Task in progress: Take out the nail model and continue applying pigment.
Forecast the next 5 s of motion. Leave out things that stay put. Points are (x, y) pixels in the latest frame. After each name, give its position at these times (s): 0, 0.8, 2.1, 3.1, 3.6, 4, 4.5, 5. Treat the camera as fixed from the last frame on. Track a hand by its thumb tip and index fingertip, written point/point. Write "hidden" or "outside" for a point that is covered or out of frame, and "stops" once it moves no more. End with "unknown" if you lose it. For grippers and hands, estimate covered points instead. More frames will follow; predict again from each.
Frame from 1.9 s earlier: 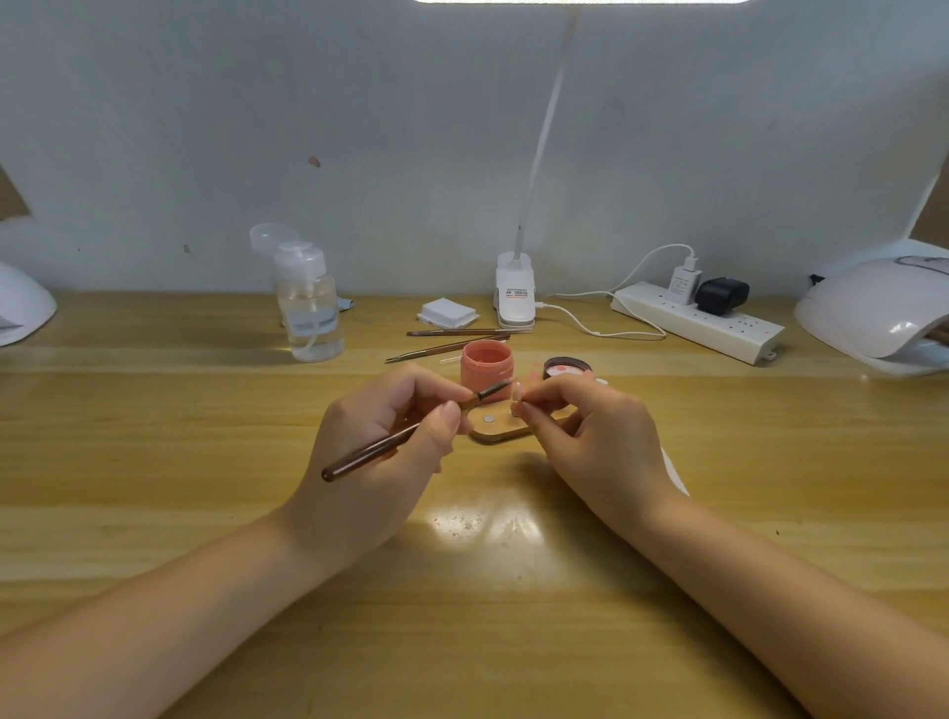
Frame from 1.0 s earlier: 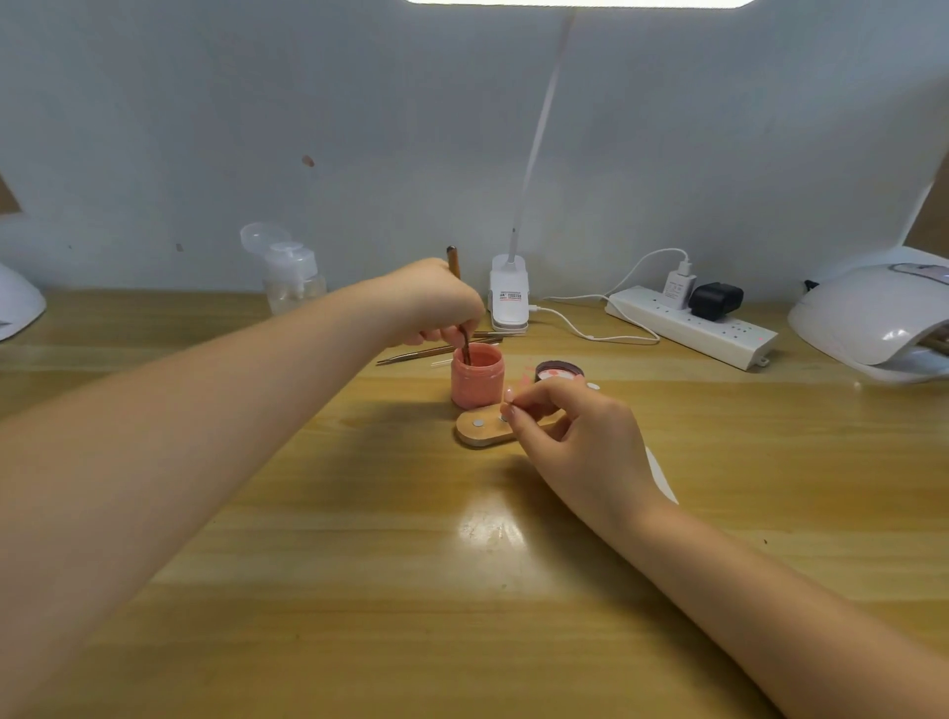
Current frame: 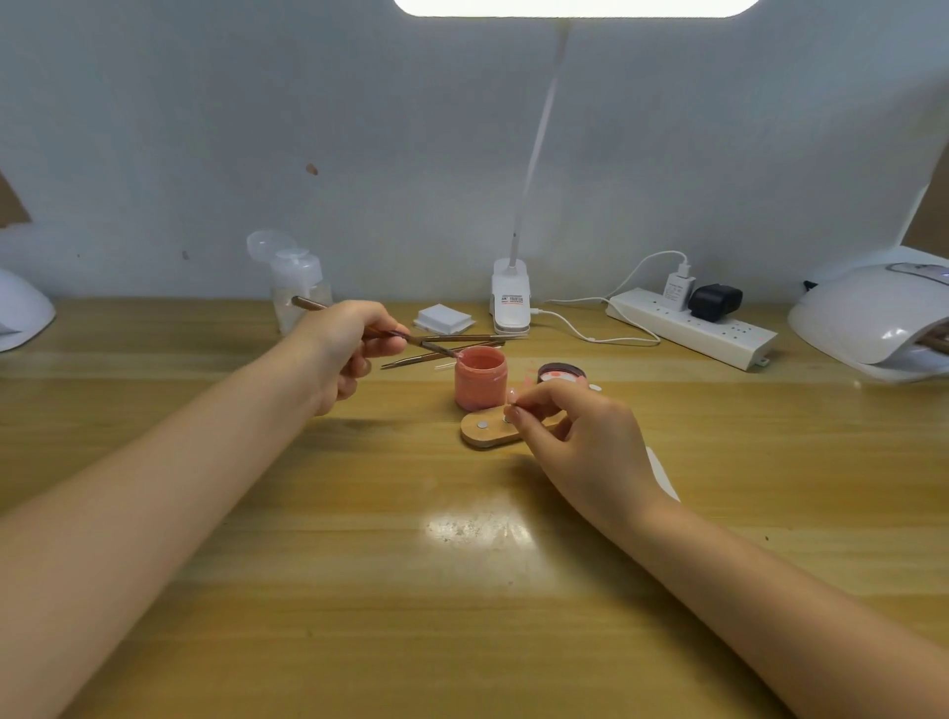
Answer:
brown nail art brush: (378, 329) (418, 451) (413, 449) (409, 447) (413, 422) (433, 443) (428, 447) (404, 390)
left hand: (393, 332)/(408, 337) (458, 431)/(478, 419) (454, 421)/(469, 422) (447, 419)/(466, 422) (456, 402)/(466, 389) (466, 424)/(486, 400) (463, 422)/(481, 413) (429, 375)/(454, 380)

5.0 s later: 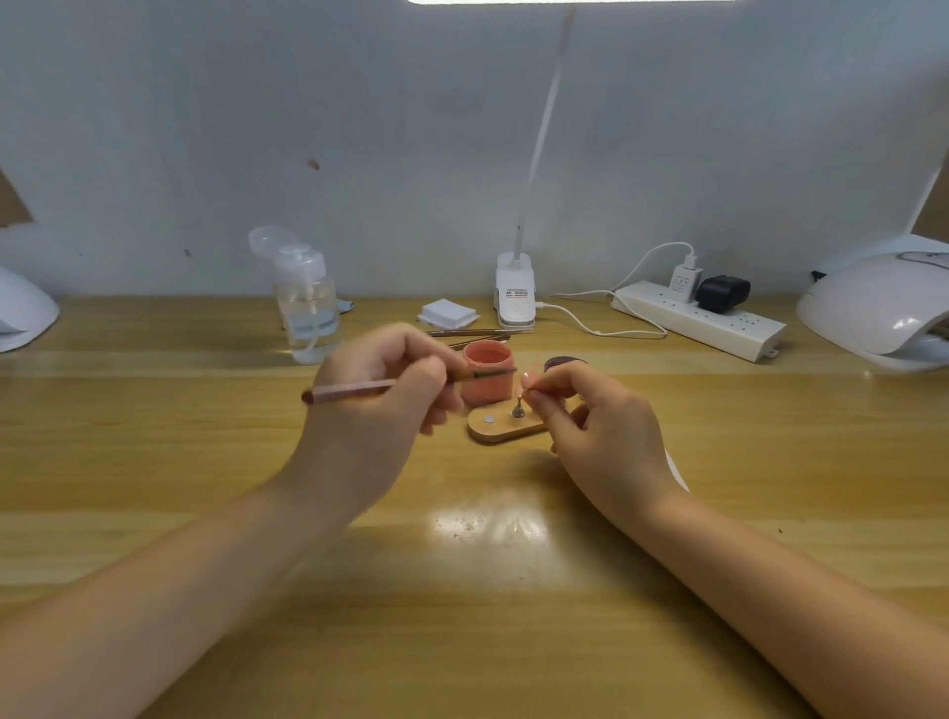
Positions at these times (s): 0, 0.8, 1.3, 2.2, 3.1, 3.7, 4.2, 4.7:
brown nail art brush: (411, 384) (448, 295) (380, 302) (436, 435) (437, 425) (425, 397) (443, 364) (436, 380)
oval wooden nail holder: (522, 420) (522, 420) (522, 420) (522, 420) (522, 420) (522, 420) (522, 420) (504, 441)
pink nail tip on metal stand: (526, 385) (524, 386) (524, 386) (528, 382) (525, 386) (539, 376) (528, 378) (505, 415)
left hand: (436, 368)/(462, 373) (456, 302)/(467, 313) (392, 308)/(411, 315) (468, 409)/(490, 398) (469, 400)/(484, 395) (451, 371)/(465, 372) (454, 343)/(471, 344) (445, 354)/(459, 351)
right hand: (532, 395)/(528, 390) (526, 397)/(524, 393) (527, 395)/(524, 389) (532, 394)/(528, 387) (532, 394)/(527, 388) (536, 386)/(535, 379) (529, 394)/(524, 384) (504, 421)/(506, 427)

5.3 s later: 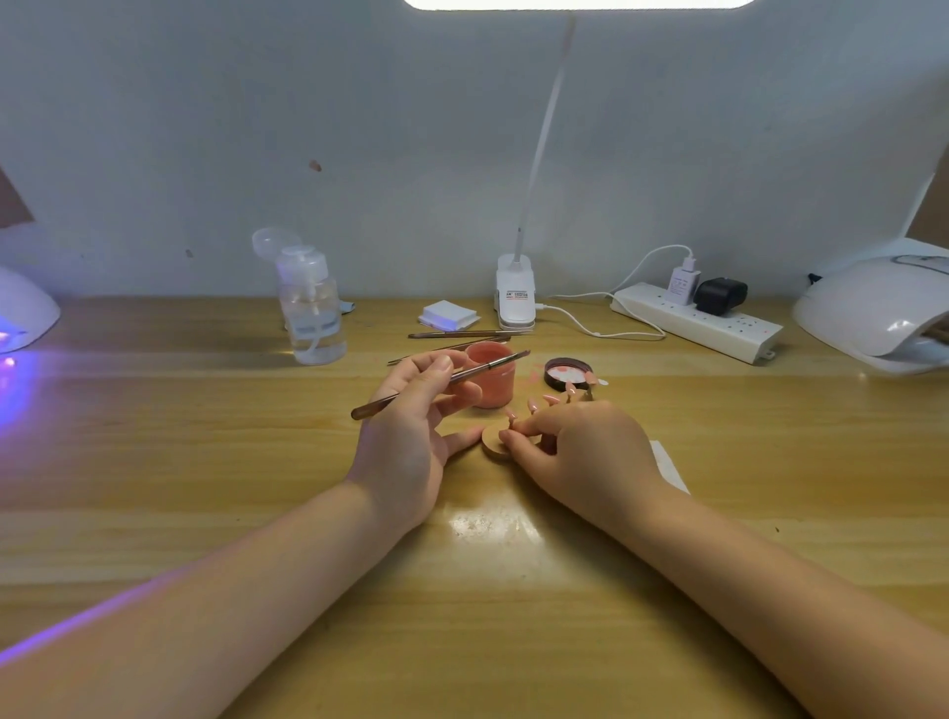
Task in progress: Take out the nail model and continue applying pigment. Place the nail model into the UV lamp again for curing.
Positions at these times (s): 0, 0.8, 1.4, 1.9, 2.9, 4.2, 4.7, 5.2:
brown nail art brush: (440, 384) (436, 384) (429, 384) (429, 384) (430, 384) (481, 342) (790, 360) (741, 372)
oval wooden nail holder: (519, 434) (544, 429) (544, 429) (544, 429) (544, 430) (685, 322) outside outside
clear nail tip on metal stand: hidden (604, 408) (616, 404) (623, 398) hidden (632, 400) stops
left hand: (449, 359)/(465, 357) (442, 361)/(462, 360) (434, 361)/(455, 359) (436, 364)/(457, 360) (435, 365)/(452, 361) (486, 324)/(510, 319) (798, 345)/(819, 347) (751, 355)/(768, 355)
right hand: (501, 424)/(501, 423) (590, 421)/(603, 380) (583, 420)/(589, 385) (615, 396)/(608, 380) (581, 405)/(581, 380) (723, 348)/(745, 337) outside outside

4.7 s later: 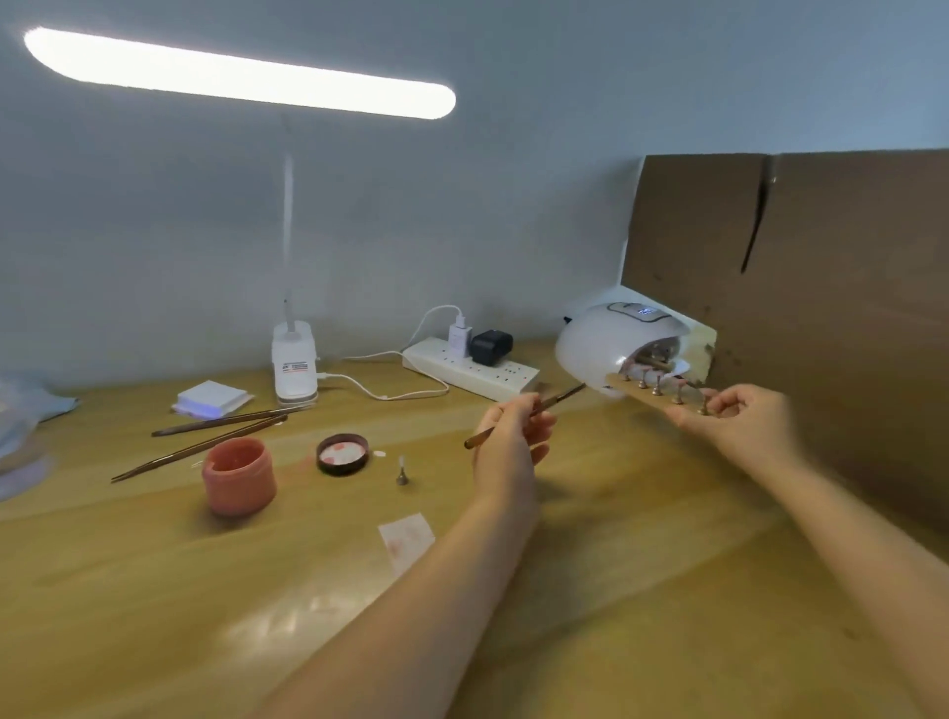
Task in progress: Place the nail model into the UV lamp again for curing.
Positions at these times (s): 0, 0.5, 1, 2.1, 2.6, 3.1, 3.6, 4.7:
brown nail art brush: (525, 415) (499, 425) (492, 427) (494, 429) (494, 430) (501, 425) (337, 370) outside
oval wooden nail holder: (661, 400) (675, 380) (658, 366) (648, 363) (653, 365) (657, 364) (657, 364) hidden
left hand: (530, 401)/(542, 402) (505, 409)/(517, 407) (499, 413)/(507, 408) (502, 413)/(510, 410) (504, 413)/(512, 412) (509, 411)/(517, 407) (354, 346)/(368, 348) outside
right hand: (667, 414)/(703, 420) (660, 384)/(697, 400) (650, 378)/(667, 384) (655, 356)/(670, 358) (641, 376)/(655, 379) (660, 377)/(672, 375) (489, 415)/(497, 421) outside

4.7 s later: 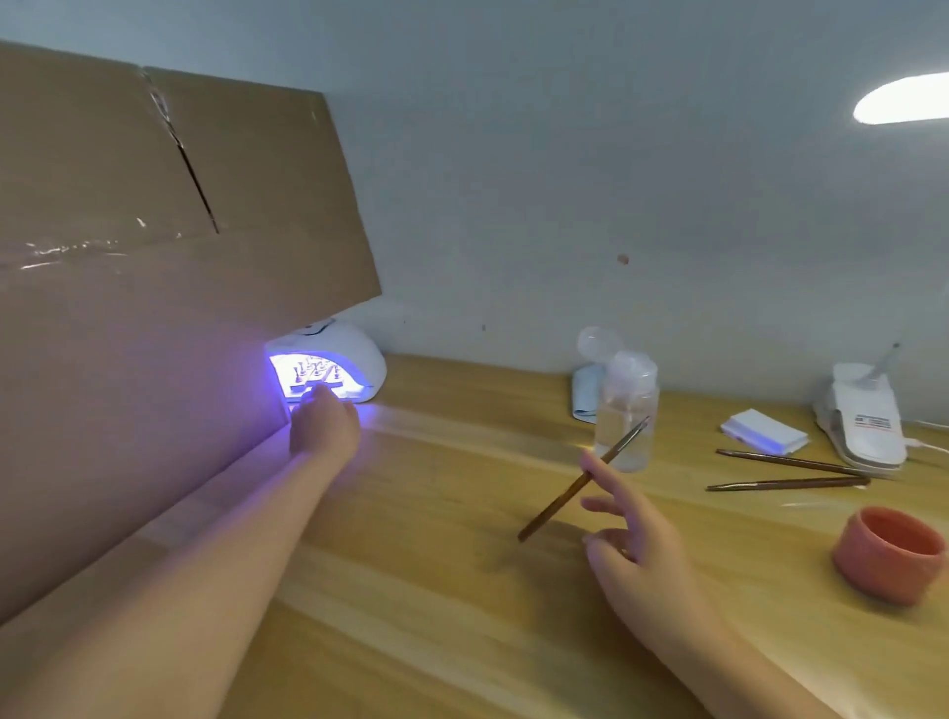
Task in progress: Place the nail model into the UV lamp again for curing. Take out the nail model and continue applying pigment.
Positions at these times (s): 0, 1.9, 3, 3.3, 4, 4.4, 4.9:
brown nail art brush: (584, 479) (579, 488) (579, 496) (605, 477) outside outside outside
pair of wooden holders with nail tips: (316, 375) hidden (306, 403) (306, 424) (839, 637) (891, 652) outside
pale nail tip on metal stand: hidden hidden hidden hidden (911, 639) outside outside
left hand: (339, 403)/(323, 399) (333, 382)/(321, 388) (332, 408)/(306, 429) (320, 450)/(312, 459) (819, 664)/(776, 606) (880, 694)/(814, 563) outside
right hand: (592, 541)/(577, 453) (583, 559)/(553, 473) (591, 541)/(558, 482) (626, 512)/(585, 458) outside outside outside

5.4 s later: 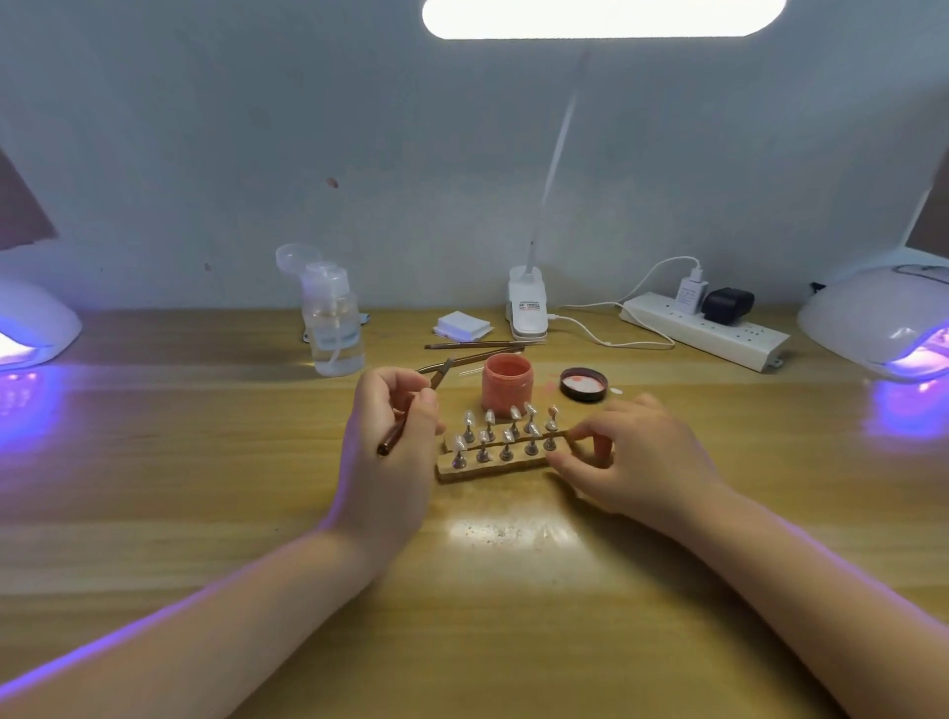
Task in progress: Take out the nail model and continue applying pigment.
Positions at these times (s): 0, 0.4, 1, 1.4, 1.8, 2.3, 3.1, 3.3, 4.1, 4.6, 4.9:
brown nail art brush: (415, 408) (419, 406) (430, 413) (423, 403) (419, 344) (488, 302) (478, 318) (472, 310) (425, 382) (472, 457) (471, 463)
pale nail tip on metal stand: (550, 439) (550, 439) (550, 439) (550, 439) (565, 443) (567, 442) (569, 436) (569, 436) (562, 396) (555, 406) (556, 407)
left hand: (425, 387)/(431, 383) (425, 390)/(433, 380) (440, 394)/(446, 386) (425, 386)/(442, 371) (445, 330)/(456, 339) (495, 301)/(491, 317) (487, 325)/(490, 342) (479, 312)/(487, 331) (460, 368)/(474, 367) (504, 438)/(519, 409) (506, 445)/(521, 426)
right hand: (542, 448)/(559, 436) (543, 463)/(556, 442) (557, 462)/(562, 447) (552, 456)/(563, 444) (550, 449)/(552, 443) (560, 444)/(563, 452) (562, 436)/(563, 443) (562, 437)/(561, 441) (561, 412)/(557, 401) (556, 416)/(550, 404) (553, 415)/(550, 406)

